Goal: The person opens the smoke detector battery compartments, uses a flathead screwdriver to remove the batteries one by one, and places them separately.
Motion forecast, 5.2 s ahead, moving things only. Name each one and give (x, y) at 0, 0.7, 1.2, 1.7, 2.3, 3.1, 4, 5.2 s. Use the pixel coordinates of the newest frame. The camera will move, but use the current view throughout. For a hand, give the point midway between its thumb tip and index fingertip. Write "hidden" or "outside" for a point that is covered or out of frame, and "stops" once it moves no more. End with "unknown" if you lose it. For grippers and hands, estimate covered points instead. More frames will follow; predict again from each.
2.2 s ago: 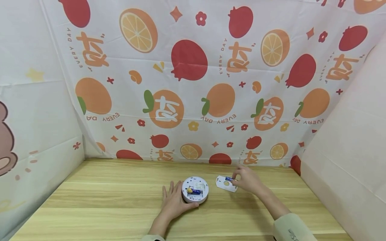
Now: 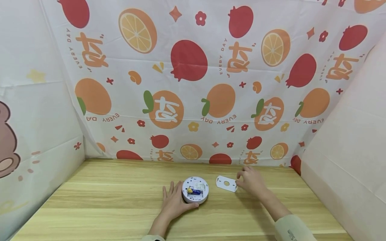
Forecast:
blue battery with yellow end: (194, 191) (194, 191) (194, 191) (194, 192) (193, 190) (211, 182) (239, 181) (242, 189)
right hand: (228, 181) (201, 184) (188, 189) (184, 192) (184, 192) (202, 183) (229, 184) (237, 192)

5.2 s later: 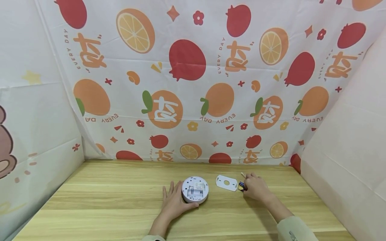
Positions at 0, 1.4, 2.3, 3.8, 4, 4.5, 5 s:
white oblong cover plate: (227, 183) (227, 183) (227, 183) (223, 183) (218, 179) (197, 186) (193, 188)
blue battery with yellow end: (242, 188) (245, 179) (244, 181) hidden hidden (245, 181) (245, 181)
right hand: (237, 192) (237, 183) (237, 182) (214, 186) (208, 182) (187, 188) (184, 189)

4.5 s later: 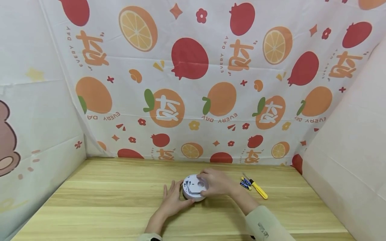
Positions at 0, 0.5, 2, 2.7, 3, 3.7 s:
left hand: (179, 191) (180, 191) (179, 184) stops
right hand: (188, 187) (185, 188) (196, 183) (196, 184) (196, 185) (198, 180)

